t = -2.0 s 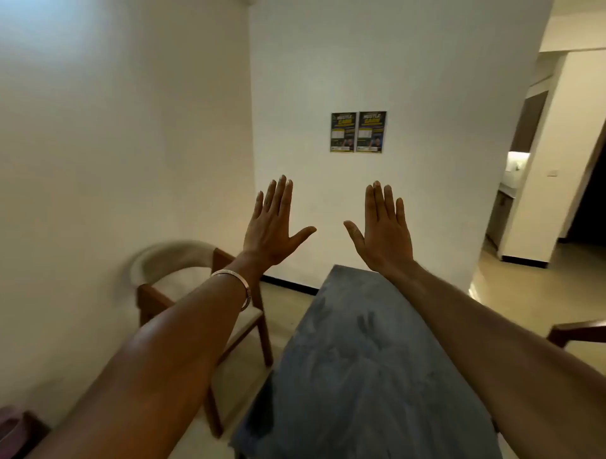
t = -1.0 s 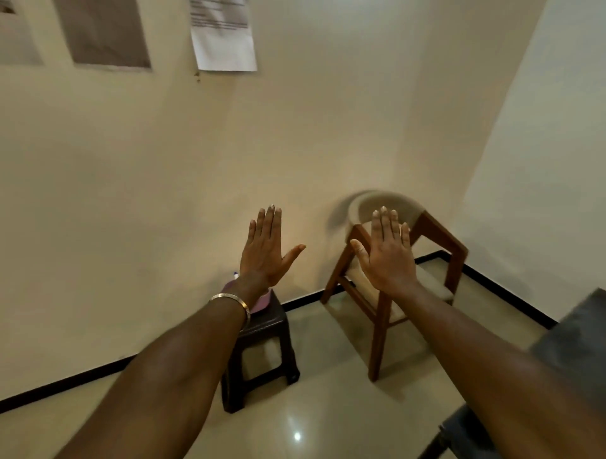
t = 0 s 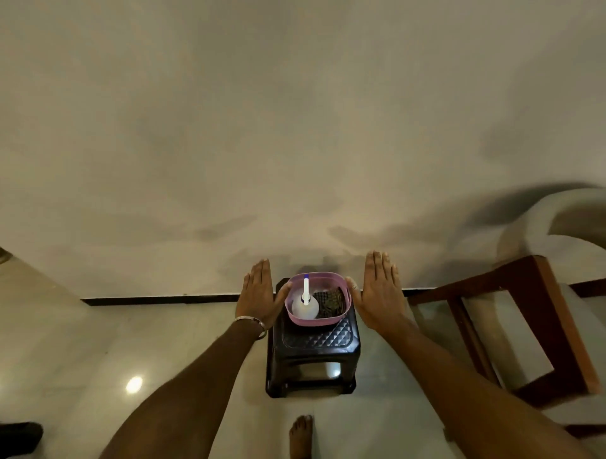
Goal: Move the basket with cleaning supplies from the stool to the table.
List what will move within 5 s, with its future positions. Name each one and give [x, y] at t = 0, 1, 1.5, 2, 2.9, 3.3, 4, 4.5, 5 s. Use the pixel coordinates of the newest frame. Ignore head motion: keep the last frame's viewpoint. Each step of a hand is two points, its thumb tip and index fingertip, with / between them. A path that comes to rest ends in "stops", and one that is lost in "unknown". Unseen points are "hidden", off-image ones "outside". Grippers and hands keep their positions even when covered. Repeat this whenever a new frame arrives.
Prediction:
pink plastic basket: [317, 299] [317, 296] [328, 295] [387, 294] outside outside hidden hidden hidden
left hand: [289, 281]/[264, 258] [294, 293]/[286, 287] [303, 288]/[295, 280] [357, 278]/[355, 271] outside/[584, 448] outside unknown
right hand: [348, 276]/[374, 250] [343, 297]/[347, 289] [357, 300]/[360, 292] [420, 314]/[429, 305] outside outside unknown

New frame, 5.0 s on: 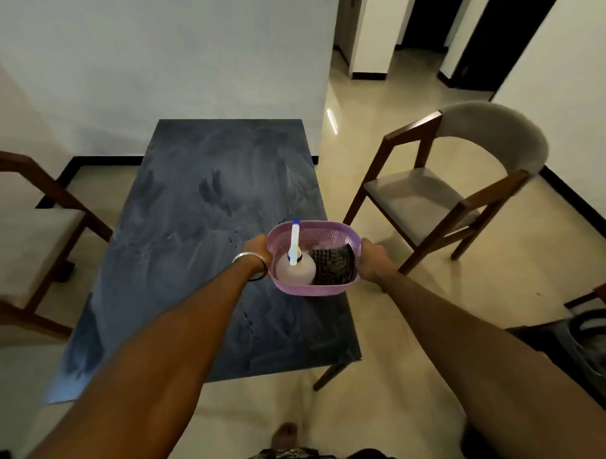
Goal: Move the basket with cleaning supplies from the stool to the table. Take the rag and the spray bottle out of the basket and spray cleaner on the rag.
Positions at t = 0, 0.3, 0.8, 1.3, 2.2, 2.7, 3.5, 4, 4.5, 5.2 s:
pink plastic basket: [313, 257] [328, 236] [313, 210] [264, 180] [186, 184] stops
white spray bottle with blue nozzle: [295, 258] [295, 258] [295, 258] [295, 258] [295, 258] [295, 258] [184, 181] [184, 181] [184, 151] [274, 124]
dark checkered rag: [332, 265] [332, 265] [332, 265] [332, 265] [332, 265] [332, 265] [193, 189] [195, 182] [187, 135] [226, 105]
left hand: [281, 249]/[277, 253] [300, 234]/[296, 237] [294, 220]/[290, 221] [252, 192]/[239, 191] [183, 192]/[173, 201] [174, 192]/[168, 202] [186, 173]/[169, 178] [180, 171]/[157, 177] [175, 140]/[155, 135] [254, 106]/[256, 102]
right hand: [350, 256]/[353, 251] [360, 227]/[362, 221] [338, 194]/[337, 190] [280, 162]/[277, 159] [190, 165]/[183, 165] [186, 162]/[177, 161] [189, 188]/[176, 191] [188, 184]/[182, 190] [179, 125]/[177, 126] [229, 98]/[220, 109]

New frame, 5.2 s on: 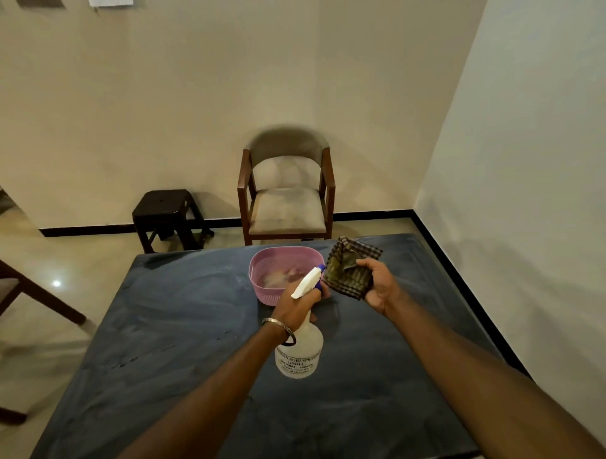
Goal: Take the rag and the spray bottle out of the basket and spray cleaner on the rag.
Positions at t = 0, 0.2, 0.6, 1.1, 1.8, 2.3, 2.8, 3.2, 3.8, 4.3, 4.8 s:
white spray bottle with blue nozzle: [301, 329] [303, 344] [297, 364] [288, 377] [286, 362] [295, 382] [292, 373] [273, 281] [267, 254] [275, 271] [270, 268]
dark checkered rag: [350, 267] [352, 277] [349, 280] [348, 278] [339, 298] [351, 290] [351, 289] [332, 278] [305, 264] [309, 270] [307, 274]
left hand: [320, 292]/[326, 291] [327, 301]/[329, 312] [323, 324]/[324, 323] [316, 336]/[316, 336] [316, 315]/[315, 312] [329, 340]/[329, 335] [311, 336]/[312, 334] [278, 250]/[278, 248] [272, 235]/[269, 229] [279, 253]/[272, 246] [273, 272]/[260, 252]
right hand: [354, 265]/[345, 263] [360, 269]/[345, 270] [358, 271]/[342, 274] [359, 268]/[342, 270] [348, 290]/[333, 295] [361, 284]/[346, 285] [364, 285]/[348, 285] [342, 271]/[329, 273] [315, 258]/[304, 259] [318, 264]/[308, 265] [316, 265]/[306, 265]

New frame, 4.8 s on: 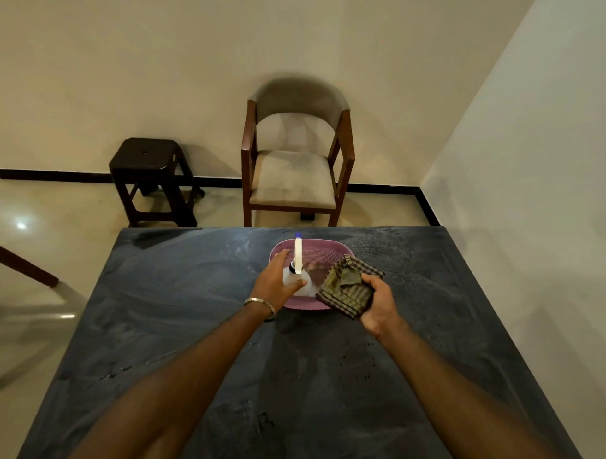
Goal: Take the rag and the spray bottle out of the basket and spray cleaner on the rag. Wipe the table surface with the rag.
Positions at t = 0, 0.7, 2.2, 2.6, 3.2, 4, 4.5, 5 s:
dark checkered rag: [348, 287] [334, 401] outside outside outside [37, 422] [65, 368] [73, 360]
left hand: [304, 279]/[287, 250] [218, 406]/[206, 375] outside outside outside/[13, 405] outside/[12, 374] [19, 338]/[36, 333] [62, 278]/[75, 276]
right hand: [360, 277]/[346, 274] [345, 390]/[324, 387] outside outside/[5, 457] outside outside/[7, 418] [36, 399]/[42, 364] [35, 397]/[44, 361]

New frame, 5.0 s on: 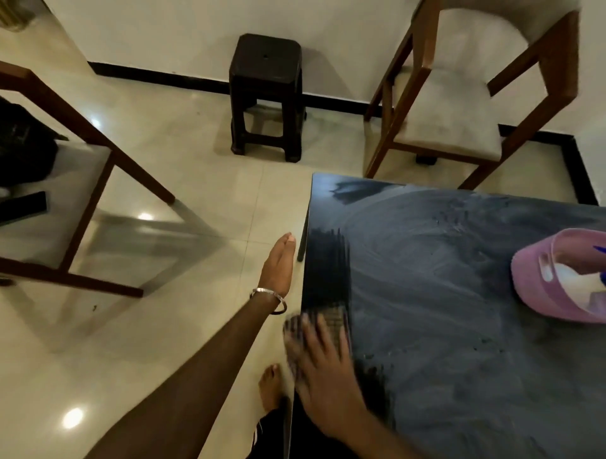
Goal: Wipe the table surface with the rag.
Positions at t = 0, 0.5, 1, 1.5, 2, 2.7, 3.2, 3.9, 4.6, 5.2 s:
dark checkered rag: [317, 336] [324, 216] [436, 200] [334, 220] [448, 248] [467, 330] [459, 377] [514, 420] outside [401, 417]
left hand: [292, 239]/[291, 233] [289, 209]/[291, 203] [311, 178]/[307, 173] [313, 189]/[308, 184] [326, 205]/[320, 202] [351, 263]/[340, 245] [365, 347]/[349, 318] [394, 406]/[372, 370] [445, 435]/[420, 392] [397, 359]/[370, 320]
right hand: [292, 372]/[287, 332] [303, 233]/[304, 202] [412, 205]/[427, 183] [305, 240]/[308, 209] [411, 245]/[433, 227] [423, 321]/[448, 301] [437, 396]/[438, 360] [490, 439]/[489, 396] outside [374, 458]/[371, 410]

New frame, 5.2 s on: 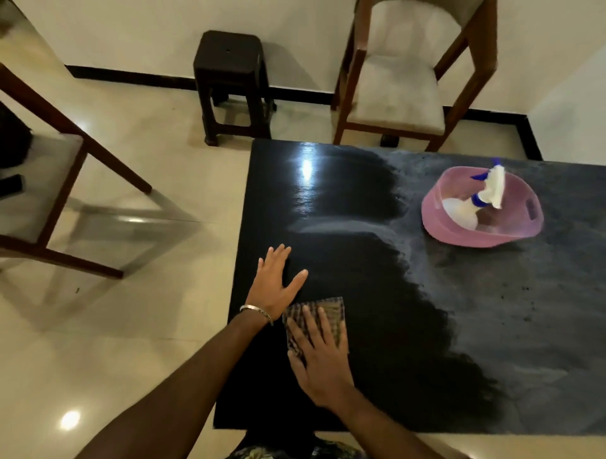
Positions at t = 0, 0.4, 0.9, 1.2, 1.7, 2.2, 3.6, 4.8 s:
dark checkered rag: [315, 324] [310, 196] [334, 195] [359, 303] [377, 208] [389, 372] outside [459, 371]
left hand: [303, 270]/[288, 246] [285, 208]/[269, 192] [302, 211]/[288, 195] [330, 236]/[314, 218] [359, 239]/[341, 220] [343, 241]/[328, 224] [471, 315]/[450, 289] [478, 318]/[457, 292]
right hand: [291, 355]/[292, 321] [291, 208]/[293, 188] [314, 211]/[316, 190] [347, 335]/[339, 305] [361, 218]/[361, 200] [368, 397]/[362, 367] [580, 394]/[581, 366] [441, 404]/[426, 367]

